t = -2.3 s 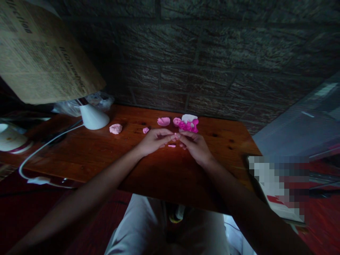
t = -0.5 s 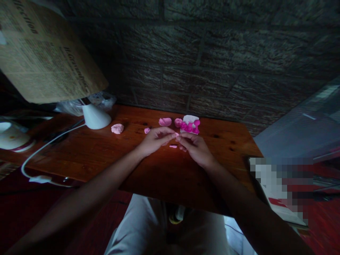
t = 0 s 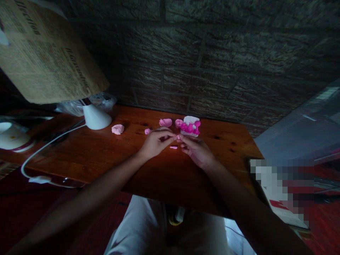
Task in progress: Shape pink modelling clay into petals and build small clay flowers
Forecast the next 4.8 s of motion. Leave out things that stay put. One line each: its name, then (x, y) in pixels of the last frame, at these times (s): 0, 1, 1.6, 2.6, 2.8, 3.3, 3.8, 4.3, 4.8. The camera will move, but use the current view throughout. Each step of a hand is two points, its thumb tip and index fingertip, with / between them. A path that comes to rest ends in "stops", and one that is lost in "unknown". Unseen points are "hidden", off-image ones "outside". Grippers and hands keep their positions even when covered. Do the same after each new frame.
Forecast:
small pink clay roll: (174, 147) (174, 147) (174, 147) (174, 147) (174, 147) (176, 148) (176, 144) (175, 141) (177, 139)
left hand: (177, 138)/(177, 139) (173, 134)/(174, 134) (172, 133)/(173, 134) (172, 134)/(173, 135) (172, 136)/(173, 136) (176, 149)/(177, 150) (176, 145)/(178, 145) (175, 143)/(177, 142) (175, 142)/(177, 143)
right hand: (179, 136)/(178, 138) (182, 136)/(181, 131) (181, 135)/(181, 137) (183, 136)/(181, 134) (184, 136)/(181, 132) (182, 137)/(181, 134) (180, 134)/(179, 142) (182, 135)/(179, 138) (181, 139)/(179, 134)

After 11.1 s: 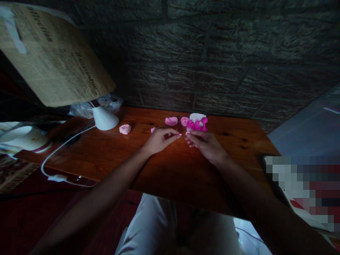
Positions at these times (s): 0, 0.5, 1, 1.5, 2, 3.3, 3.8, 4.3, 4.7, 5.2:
small pink clay petal: (188, 133) (186, 135) (185, 138) (183, 137) (179, 132) (181, 136) stops
small pink clay roll: (180, 135) (180, 135) (179, 139) (178, 143) stops

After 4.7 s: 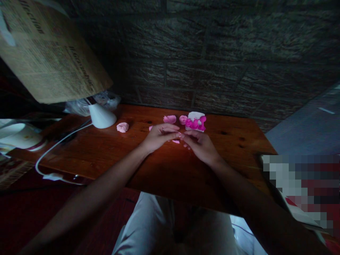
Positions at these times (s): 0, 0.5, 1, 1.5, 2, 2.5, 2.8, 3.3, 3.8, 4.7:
small pink clay petal: (181, 135) (180, 135) (181, 135) (183, 134) (182, 133) (187, 133) (187, 132) (186, 130) (183, 131) (182, 130)
small pink clay roll: (176, 142) (176, 142) (176, 142) (176, 142) (176, 142) (178, 142) (180, 139) (179, 130) stops
left hand: (181, 136)/(179, 131) (182, 137)/(179, 129) (181, 137)/(179, 130) (181, 136)/(180, 129) (181, 136)/(180, 129) (178, 143)/(178, 139) (179, 141)/(180, 140) (180, 137)/(179, 130) (181, 135)/(179, 130) (182, 134)/(180, 130)
right hand: (179, 135)/(179, 138) (179, 136)/(179, 139) (179, 135)/(177, 137) (181, 132)/(180, 138) (180, 134)/(179, 134) (184, 132)/(184, 137) (185, 130)/(184, 135) (187, 130)/(185, 128) (183, 132)/(182, 130) (182, 133)/(182, 130)

